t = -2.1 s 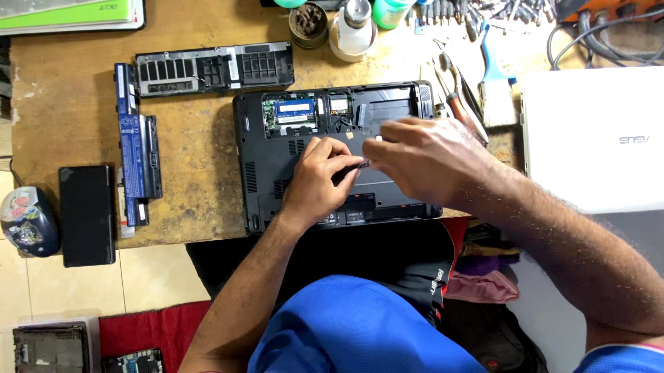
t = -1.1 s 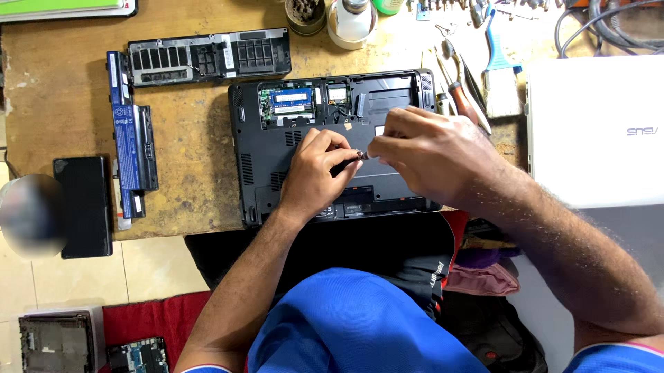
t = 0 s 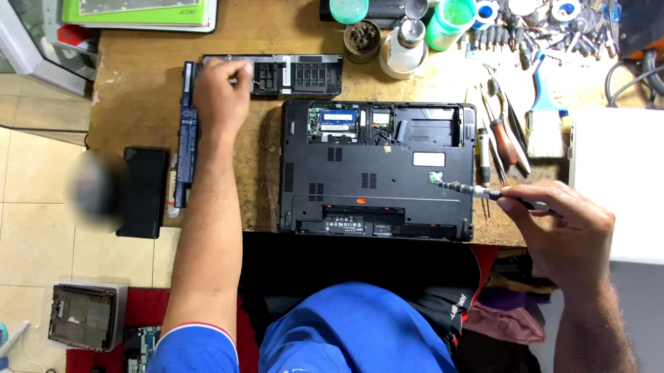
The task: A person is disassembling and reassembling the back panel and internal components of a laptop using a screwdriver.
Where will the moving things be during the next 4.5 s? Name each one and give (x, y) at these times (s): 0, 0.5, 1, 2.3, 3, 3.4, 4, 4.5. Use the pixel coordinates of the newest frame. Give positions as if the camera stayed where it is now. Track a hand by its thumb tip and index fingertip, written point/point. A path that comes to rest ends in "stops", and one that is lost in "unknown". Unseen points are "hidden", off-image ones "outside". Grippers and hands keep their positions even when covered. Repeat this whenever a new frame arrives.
silver and black screwdriver: (496, 195) (495, 248) (474, 243) (464, 239) (463, 224) (409, 235) (374, 239) (370, 238)
left hand: (254, 74)/(252, 67) (413, 182)/(418, 181) (412, 189)/(416, 188) (410, 188)/(415, 186) (419, 225)/(426, 216) (349, 178)/(337, 192) (311, 162)/(317, 173) (309, 163)/(317, 172)
right hand: (499, 202)/(504, 194) (494, 246)/(505, 251) (473, 247)/(485, 253) (465, 293)/(458, 238) (470, 231)/(471, 231) (410, 236)/(419, 235) (379, 244)/(384, 247) (370, 246)/(385, 248)

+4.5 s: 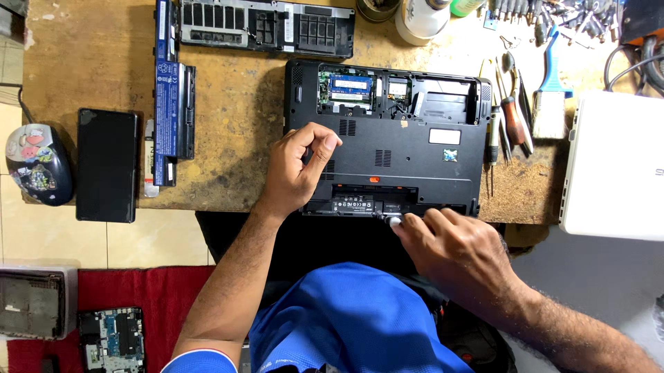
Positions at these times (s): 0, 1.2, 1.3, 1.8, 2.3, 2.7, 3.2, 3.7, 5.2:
silver and black screwdriver: (396, 222) (395, 220) (398, 219) (399, 226) (397, 220) (396, 197) (376, 193) hidden (377, 193)
left hand: (332, 139)/(338, 149) (278, 29)/(280, 19) (286, 30)/(286, 23) (319, 101)/(323, 90) (370, 218)/(370, 214) (351, 187)/(345, 185) (325, 160)/(319, 166) (281, 43)/(281, 42) (341, 154)/(346, 150)
right hand: (396, 230)/(413, 232) (379, 253)/(398, 232) (379, 253)/(397, 231) (404, 250)/(398, 243) (412, 232)/(400, 231) (403, 199)/(404, 200) (387, 200)/(387, 206) (378, 201)/(388, 205) (384, 202)/(386, 202)

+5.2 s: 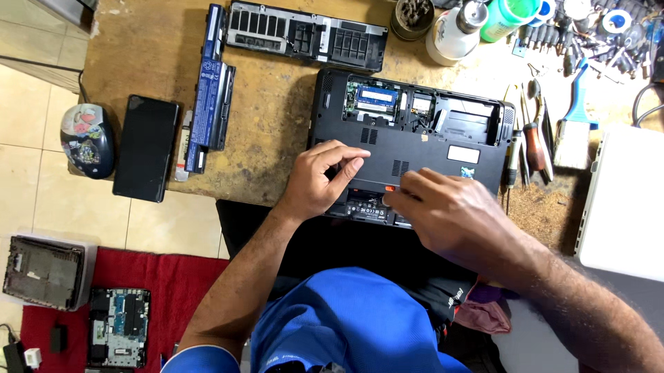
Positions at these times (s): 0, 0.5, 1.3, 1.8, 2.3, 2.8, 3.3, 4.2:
silver and black screwdriver: (392, 200) (422, 176) (380, 215) (334, 217) (326, 217) (318, 218) (326, 210) (423, 175)
left hand: (362, 159)/(367, 156) (362, 173)/(363, 171) (335, 48)/(326, 39) (332, 148)/(342, 147) (315, 138)/(328, 138) (308, 134)/(323, 138) (302, 134)/(319, 136) (351, 165)/(351, 171)
right hand: (398, 209)/(401, 210) (425, 184)/(428, 179) (373, 214)/(374, 208) (341, 227)/(351, 227) (325, 226)/(336, 228) (314, 231)/(335, 230) (329, 233)/(329, 223) (433, 182)/(440, 185)

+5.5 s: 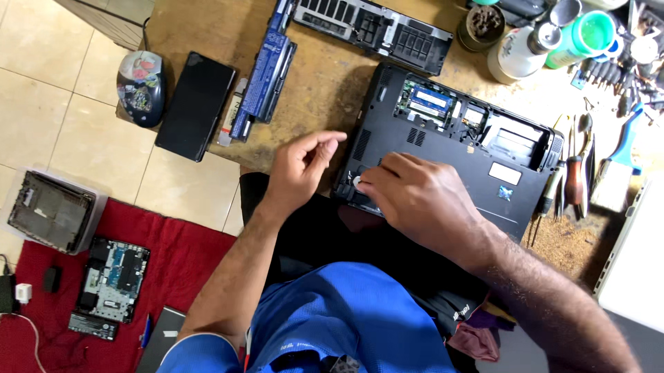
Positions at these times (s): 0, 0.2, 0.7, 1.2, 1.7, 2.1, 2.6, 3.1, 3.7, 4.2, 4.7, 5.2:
silver and black screwdriver: (359, 182) (341, 179) (336, 178) (331, 176) (336, 175) (339, 174) (344, 172) (333, 188) (315, 194) (322, 192) (330, 183) (329, 184)
left hand: (335, 143)/(346, 137) (327, 152)/(339, 149) (328, 154)/(338, 150) (329, 159)/(337, 149) (329, 160)/(339, 150) (329, 163)/(339, 152) (331, 186)/(335, 179) (314, 179)/(314, 189) (314, 175)/(313, 186) (317, 177)/(312, 188) (321, 189)/(319, 192) (320, 190)/(325, 189)
right hand: (359, 183)/(363, 179) (347, 194)/(347, 188) (355, 182)/(363, 188) (343, 188)/(324, 180) (365, 186)/(329, 180) (362, 185)/(331, 178) (363, 175)/(344, 176) (352, 194)/(345, 197) (323, 199)/(321, 197) (330, 206)/(310, 190) (337, 198)/(320, 186) (331, 193)/(322, 185)

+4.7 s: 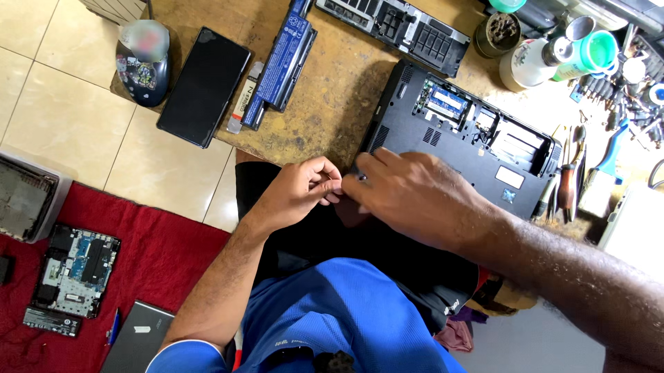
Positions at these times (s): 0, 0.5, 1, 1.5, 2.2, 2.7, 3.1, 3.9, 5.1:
silver and black screwdriver: (360, 178) (361, 179) (379, 180) (360, 185) (360, 185) (364, 184) (364, 188) (364, 191) (546, 181)
left hand: (343, 183)/(338, 187) (341, 184)/(343, 183) (349, 185)/(354, 179) (346, 184)/(345, 185) (344, 185)/(345, 185) (347, 194)/(344, 191) (351, 193)/(346, 191) (343, 181)/(350, 176) (419, 38)/(416, 35)
right hand: (365, 194)/(350, 181) (361, 189)/(354, 180) (398, 175)/(382, 179) (398, 195)/(374, 189) (357, 202)/(347, 187) (363, 193)/(354, 183) (353, 204)/(353, 189) (396, 195)/(365, 192) (565, 187)/(553, 186)

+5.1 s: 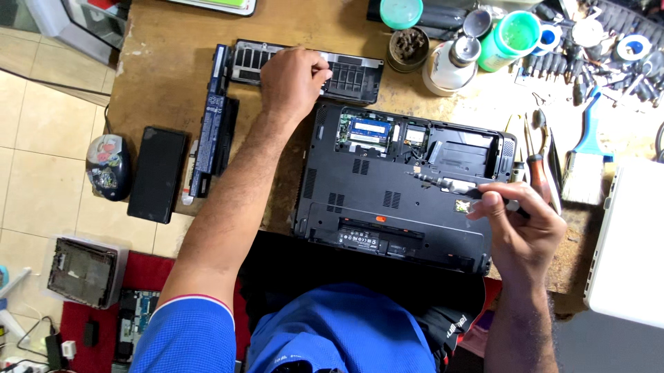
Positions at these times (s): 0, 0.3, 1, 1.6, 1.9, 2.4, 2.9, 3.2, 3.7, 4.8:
black laptop: (403, 188) (403, 188) (393, 198) stops
silver and black screwdriver: (467, 190) (494, 201) (471, 227) (565, 198) (539, 187) (521, 185) (518, 187) (544, 163) (526, 150) (533, 143)
left hand: (332, 73)/(328, 72) (330, 81)/(332, 67) (298, 164)/(304, 149) (368, 173)/(366, 153) (367, 173)/(365, 153) (367, 172)/(365, 152) (367, 172)/(364, 152) (366, 172)/(365, 152) (367, 171)/(364, 151) (349, 167)/(338, 130)
right hand: (484, 194)/(479, 193) (514, 209)/(508, 203) (501, 235)/(491, 230) (572, 201)/(580, 201) (546, 191)/(552, 190) (544, 199)/(526, 180) (548, 206)/(522, 185) (557, 172)/(551, 158) (553, 156)/(527, 144) (547, 150)/(528, 128)

